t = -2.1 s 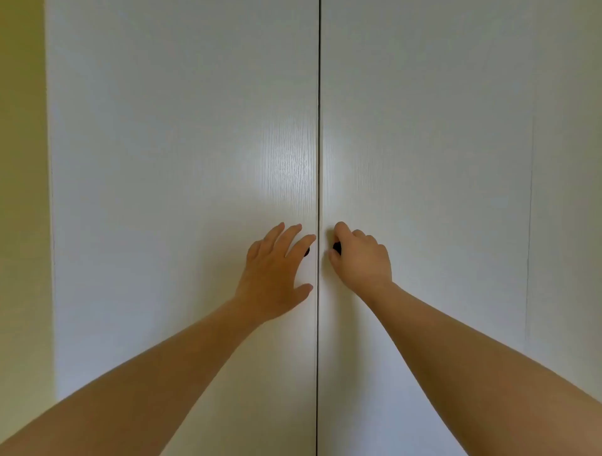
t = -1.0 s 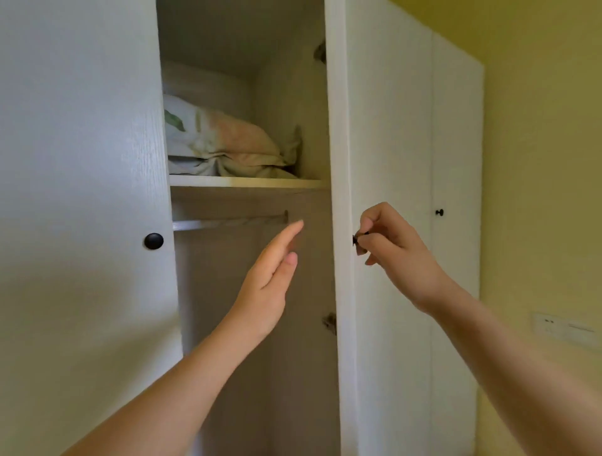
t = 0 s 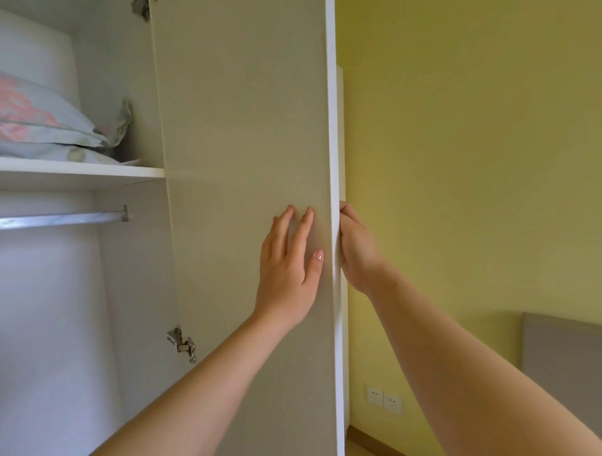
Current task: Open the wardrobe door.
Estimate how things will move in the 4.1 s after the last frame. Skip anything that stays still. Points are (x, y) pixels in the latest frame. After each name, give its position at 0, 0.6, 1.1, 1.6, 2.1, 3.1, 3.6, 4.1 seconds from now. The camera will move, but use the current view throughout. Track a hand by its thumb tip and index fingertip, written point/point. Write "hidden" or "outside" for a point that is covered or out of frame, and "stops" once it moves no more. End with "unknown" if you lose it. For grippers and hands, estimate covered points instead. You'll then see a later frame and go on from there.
left hand: (318, 246)/(308, 205) (276, 249)/(282, 216) (64, 237)/(94, 215) outside outside unknown
right hand: (323, 215)/(315, 208) (333, 224)/(318, 203) (139, 230)/(127, 221) outside outside unknown

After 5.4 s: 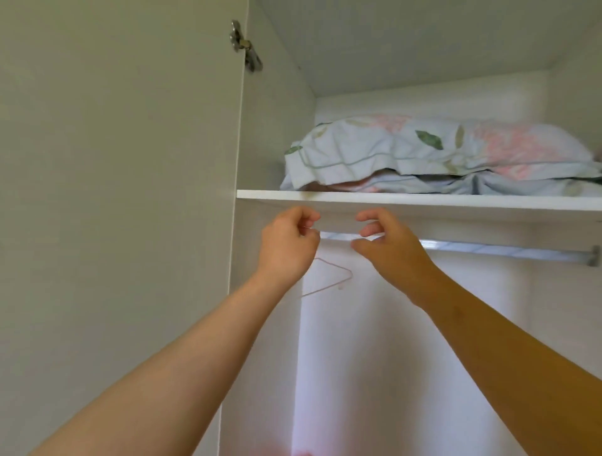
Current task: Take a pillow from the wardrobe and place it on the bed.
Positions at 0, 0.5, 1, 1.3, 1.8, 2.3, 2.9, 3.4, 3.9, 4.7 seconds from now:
pale floral pillow: (437, 150) (437, 150) (423, 145) (425, 146) (431, 142) (419, 134) (424, 145) (408, 149) (417, 125) (480, 164)
left hand: (309, 227)/(318, 214) (365, 161)/(369, 142) (365, 149)/(352, 122) (352, 150)/(339, 135) (360, 94)/(365, 105) (434, 150)/(426, 171) (389, 161)/(399, 112) (370, 163)/(363, 166) (376, 174)/(392, 94) (457, 122)/(429, 123)
right hand: (351, 238)/(353, 217) (431, 182)/(426, 165) (437, 170)/(422, 162) (431, 175)/(420, 167) (435, 145)/(428, 136) (432, 129)/(424, 143) (469, 181)/(480, 181) (389, 175)/(406, 131) (499, 102)/(494, 111) (565, 146)/(566, 157)

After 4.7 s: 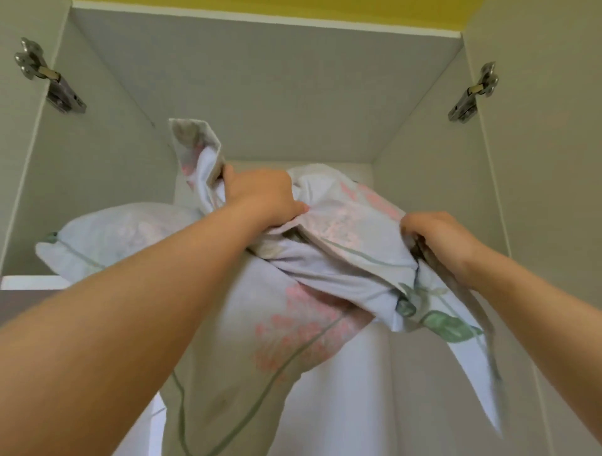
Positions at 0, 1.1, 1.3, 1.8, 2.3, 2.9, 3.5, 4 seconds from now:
pale floral pillow: (334, 240) (331, 230) (328, 224) (366, 182) (369, 189) (390, 278) outside outside
left hand: (309, 198)/(282, 196) (302, 175)/(285, 153) (281, 173)/(267, 164) (347, 97)/outside (321, 68)/(215, 6) (315, 189)/(230, 144) (355, 364)/(283, 302) outside
right hand: (400, 228)/(404, 240) (332, 252)/(355, 239) (385, 198)/(429, 196) (441, 149)/(488, 151) (457, 74)/(515, 47) (471, 175)/(502, 146) (554, 369)/(594, 336) outside

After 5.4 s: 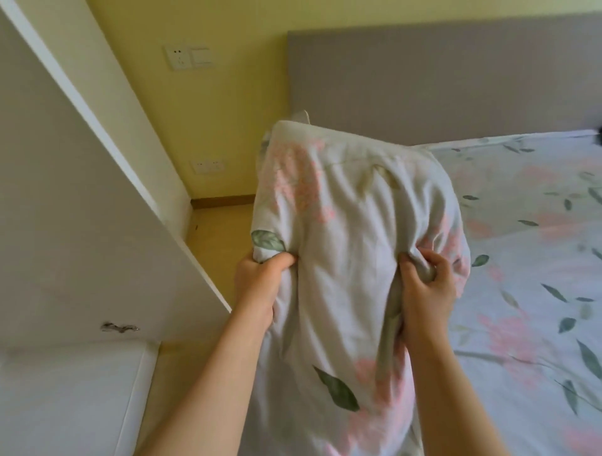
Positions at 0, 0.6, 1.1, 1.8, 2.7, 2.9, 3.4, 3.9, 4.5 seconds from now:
pale floral pillow: (348, 296) (375, 273) (388, 245) (396, 203) (389, 178) (400, 179) (395, 206) (393, 200) (392, 191)
left hand: (291, 256)/(285, 253) (341, 200)/(336, 195) (370, 160)/(366, 154) (396, 118)/(389, 115) (400, 108)/(393, 113) (411, 108)/(404, 112) (389, 157)/(383, 151) (392, 154)/(392, 152) (374, 142)/(367, 139)
right hand: (404, 254)/(416, 250) (436, 230)/(447, 227) (447, 199)/(457, 201) (458, 156)/(466, 158) (428, 135)/(434, 142) (440, 136)/(445, 143) (414, 187)/(431, 202) (415, 170)/(422, 175) (399, 171)/(408, 191)

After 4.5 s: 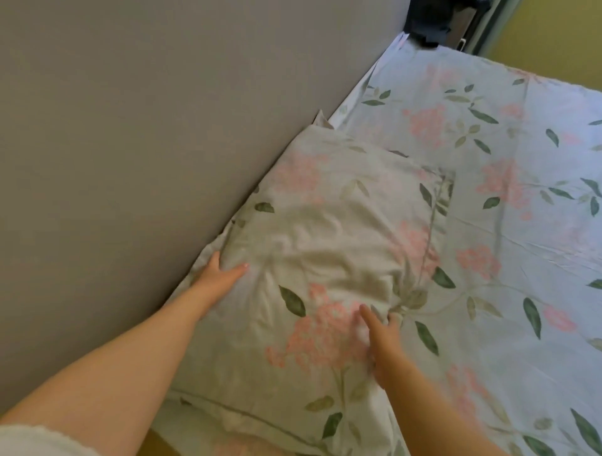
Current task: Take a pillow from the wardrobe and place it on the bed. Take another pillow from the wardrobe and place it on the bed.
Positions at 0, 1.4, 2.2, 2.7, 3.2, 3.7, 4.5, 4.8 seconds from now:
pale floral pillow: (320, 282) (301, 297) (310, 328) (337, 327) (337, 327) (337, 327) (337, 327) hidden
left hand: (249, 263)/(218, 251) (182, 391)/(150, 371) outside outside outside unknown
right hand: (358, 302)/(384, 306) outside outside outside outside unknown

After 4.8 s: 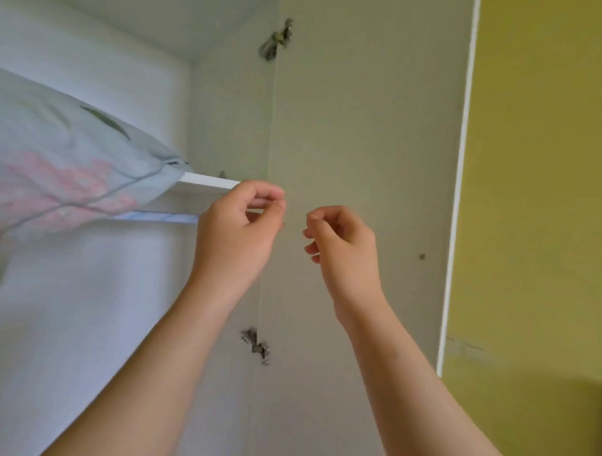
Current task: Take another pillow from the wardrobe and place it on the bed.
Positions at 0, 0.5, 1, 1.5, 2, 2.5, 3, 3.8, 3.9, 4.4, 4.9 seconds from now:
pale floral pillow: (71, 160) (71, 160) outside outside outside outside outside outside outside outside outside
left hand: (282, 196)/(292, 198) outside outside outside outside outside outside outside outside outside outside
right hand: (308, 213)/(305, 221) (46, 140)/(31, 136) outside (64, 174)/(42, 168) (69, 145)/(80, 126) (30, 197)/(109, 164) (66, 199)/(116, 176) (34, 211)/(111, 180) (21, 192)/(114, 168) outside/(102, 183) outside

